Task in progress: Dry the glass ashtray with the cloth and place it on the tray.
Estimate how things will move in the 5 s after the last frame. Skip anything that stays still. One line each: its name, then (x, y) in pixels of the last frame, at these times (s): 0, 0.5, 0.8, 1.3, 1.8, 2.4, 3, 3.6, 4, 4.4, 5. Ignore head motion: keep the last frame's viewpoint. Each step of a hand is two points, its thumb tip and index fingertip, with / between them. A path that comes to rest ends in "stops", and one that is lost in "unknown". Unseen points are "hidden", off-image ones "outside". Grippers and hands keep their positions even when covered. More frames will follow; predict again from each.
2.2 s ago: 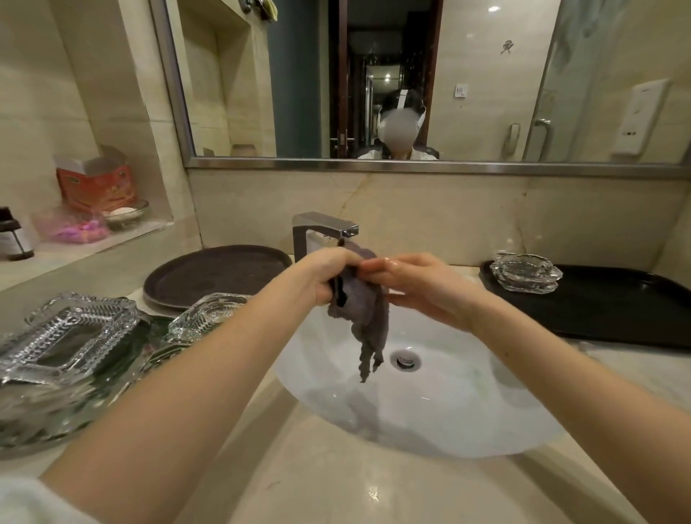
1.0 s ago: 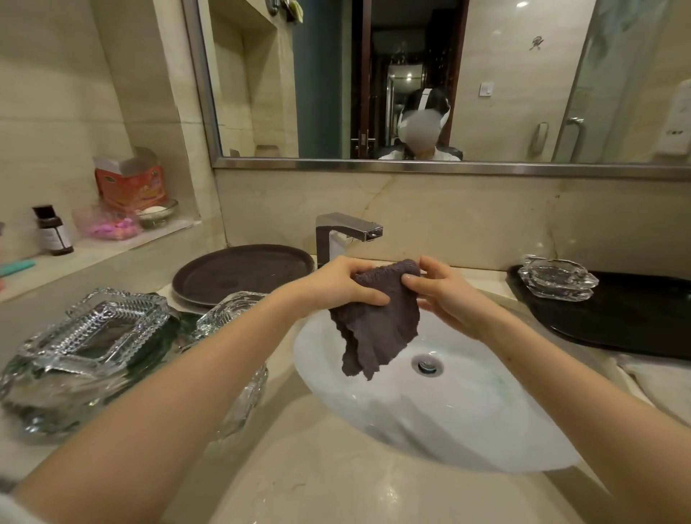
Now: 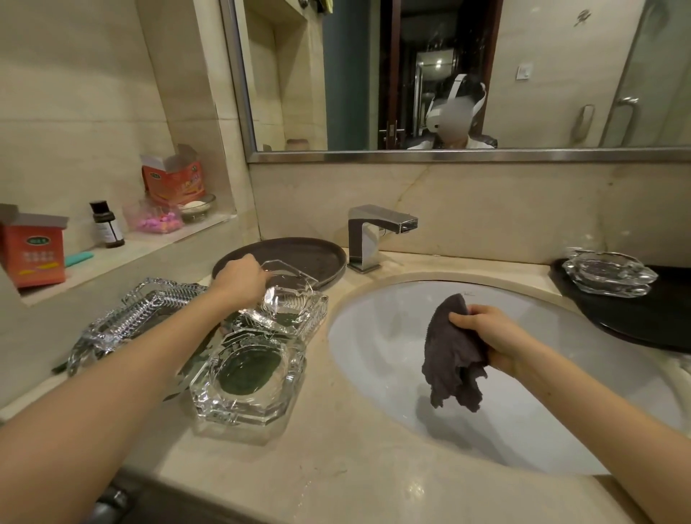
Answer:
dark grey cloth: (453, 354) (476, 295) (509, 299) (491, 280) (459, 322) (459, 331) (456, 330) (484, 313) (457, 293) (462, 299) (461, 304)
clear glass ashtray: (281, 292) (398, 269) (441, 280) (443, 304) (441, 307) (439, 293) (440, 303) (472, 336) (448, 331) (443, 313) (435, 309)
left hand: (267, 271)/(258, 280) (372, 263)/(380, 254) (407, 271)/(413, 257) (413, 286)/(423, 272) (418, 280)/(429, 281) (413, 288)/(418, 277) (414, 293)/(421, 290) (459, 316)/(471, 325) (442, 308)/(454, 306) (428, 285)/(435, 292) (408, 280)/(422, 287)
right hand: (447, 318)/(444, 320) (503, 261)/(499, 257) (540, 266)/(539, 267) (490, 264)/(496, 265) (469, 283)/(459, 288) (479, 276)/(431, 289) (458, 296)/(447, 305) (464, 302)/(466, 292) (432, 306)/(410, 276) (463, 301)/(454, 272) (425, 328)/(398, 288)

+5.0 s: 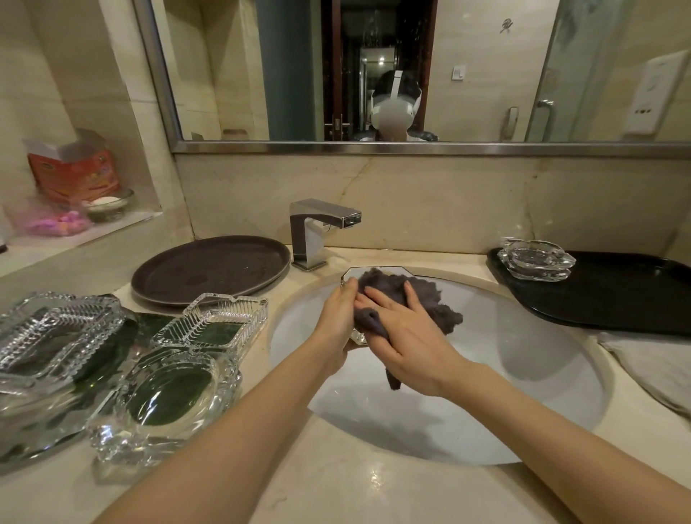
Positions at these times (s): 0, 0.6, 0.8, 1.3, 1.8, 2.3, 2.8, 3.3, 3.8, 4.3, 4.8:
dark grey cloth: (405, 299) (411, 286) (406, 289) (418, 282) (395, 298) (407, 289) (379, 290) (413, 310) (406, 319) (415, 296) (372, 300)
clear glass ashtray: (378, 307) (381, 299) (383, 304) (374, 306) (375, 307) (379, 307) (351, 284) (382, 294) (388, 297) (396, 294) (357, 305)
left hand: (352, 277)/(366, 283) (359, 276)/(381, 282) (361, 273)/(382, 275) (347, 271)/(363, 282) (350, 275)/(369, 284) (362, 279)/(384, 285) (321, 277)/(357, 282) (369, 284)/(377, 279) (370, 280)/(377, 267) (371, 281)/(346, 279) (360, 261)/(388, 267)
right hand: (368, 328)/(341, 286) (391, 303)/(384, 298) (391, 324)/(363, 295) (407, 320)/(395, 315) (386, 332)/(362, 315) (392, 313)/(368, 288) (361, 324)/(349, 315) (408, 280)/(412, 257) (416, 274)/(383, 287) (422, 284)/(414, 268) (357, 328)/(359, 266)

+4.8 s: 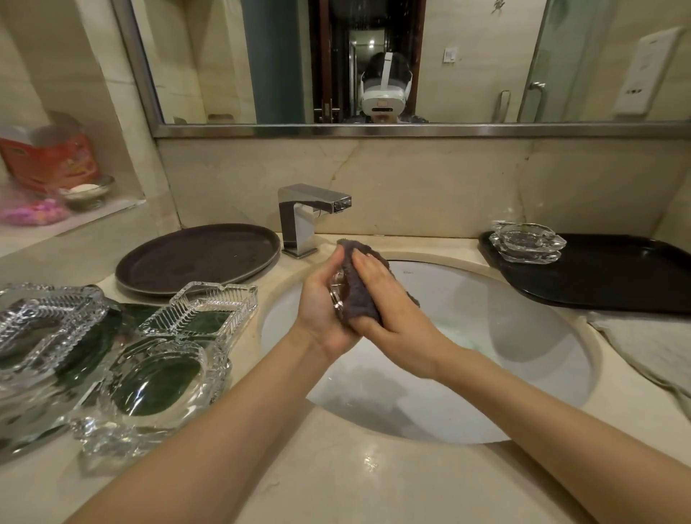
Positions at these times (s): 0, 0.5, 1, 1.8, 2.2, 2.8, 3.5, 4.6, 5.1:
dark grey cloth: (363, 284) (368, 275) (403, 299) (364, 299) (382, 298) (496, 301) (612, 224) (602, 222) (446, 268)
clear glass ashtray: (348, 290) (349, 281) (376, 283) (351, 297) (354, 287) (417, 260) (543, 209) (528, 226) (528, 226)
left hand: (350, 245)/(379, 251) (359, 268)/(380, 247) (356, 253)/(355, 238) (344, 259)/(377, 278) (338, 246)/(355, 251) (389, 234)/(410, 242) (523, 215)/(518, 212) (504, 203)/(496, 201) (409, 240)/(418, 239)
right hand: (348, 313)/(349, 250) (359, 294)/(361, 240) (397, 273)/(390, 271) (354, 311)/(342, 301) (376, 300)/(380, 309) (459, 259)/(454, 269) (566, 204)/(572, 213) (564, 187)/(580, 201) (402, 213)/(417, 239)

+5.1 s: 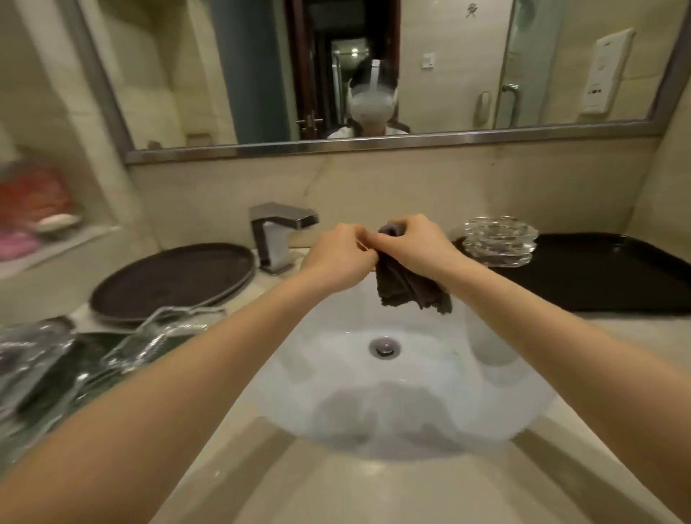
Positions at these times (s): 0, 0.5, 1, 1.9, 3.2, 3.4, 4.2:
dark grey cloth: (408, 281) (258, 362) (228, 403) (397, 295) (355, 315) (363, 313) (400, 310)
clear glass ashtray: (113, 419) (113, 419) (111, 420) (353, 293) (351, 314) stops
left hand: (370, 255)/(379, 254) (147, 335)/(156, 322) (147, 366)/(150, 363) (330, 301)/(355, 267) (323, 281)/(354, 295) (317, 281)/(343, 293) (319, 277)/(343, 290)
right hand: (361, 230)/(379, 254) (200, 323)/(219, 331) (157, 375)/(196, 371) (389, 289)/(382, 281) (350, 321)/(329, 305) (376, 331)/(351, 324) (375, 337)/(371, 335)

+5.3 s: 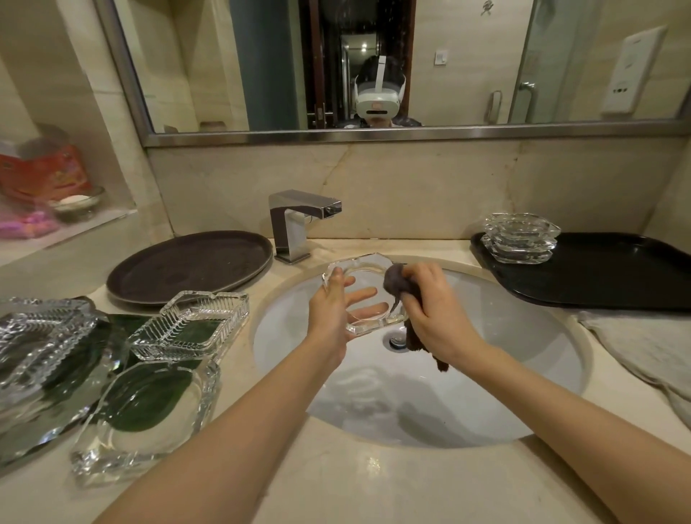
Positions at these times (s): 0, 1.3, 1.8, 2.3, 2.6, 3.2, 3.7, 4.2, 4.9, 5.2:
dark grey cloth: (406, 297) (422, 288) (410, 313) (415, 275) (382, 283) (340, 299) (375, 273) (395, 296) (372, 295) (361, 321)
clear glass ashtray: (363, 294) (377, 277) (378, 286) (382, 296) (372, 300) (364, 300) (362, 309) (365, 305) (354, 296) (359, 287)
left hand: (339, 267)/(356, 275) (371, 268)/(378, 267) (364, 273)/(354, 290) (374, 288)/(363, 304) (344, 244)/(397, 281) (354, 275)/(389, 271) (362, 259)/(415, 268) (359, 256)/(407, 270) (336, 252)/(404, 288) (333, 246)/(393, 276)
right hand: (407, 289)/(398, 280) (427, 242)/(412, 245) (387, 278)/(376, 281) (403, 280)/(407, 270) (379, 302)/(370, 263) (341, 293)/(335, 254) (368, 272)/(369, 247) (379, 271)/(386, 270) (370, 305)/(363, 275) (343, 328)/(336, 289)

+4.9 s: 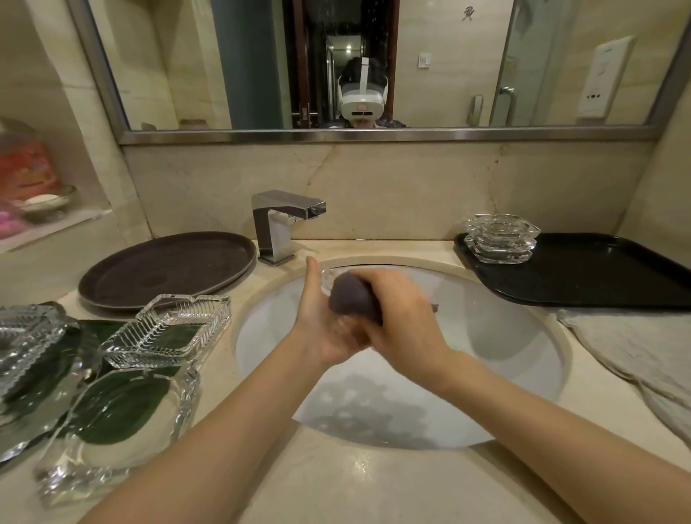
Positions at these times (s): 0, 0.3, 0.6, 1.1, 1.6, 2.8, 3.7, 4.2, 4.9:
dark grey cloth: (356, 297) (345, 324) (368, 296) (356, 298) (343, 264) (352, 292) (541, 282) (642, 260) (623, 266)
clear glass ashtray: (339, 298) (344, 289) (344, 294) (344, 293) (351, 293) (316, 285) (478, 240) (581, 236) (570, 246)
left hand: (320, 253)/(389, 289) (317, 248)/(378, 277) (327, 247)/(378, 264) (314, 242)/(377, 269) (320, 241)/(383, 256) (297, 251)/(344, 256) (452, 208)/(483, 234) (579, 241)/(531, 232) (567, 264)/(562, 257)
right hand: (355, 307)/(348, 276) (327, 331)/(320, 291) (361, 283)/(355, 279) (374, 302)/(348, 289) (340, 276)/(334, 239) (378, 298)/(350, 285) (491, 236)/(491, 251) (588, 227)/(603, 244) (582, 245)/(596, 254)

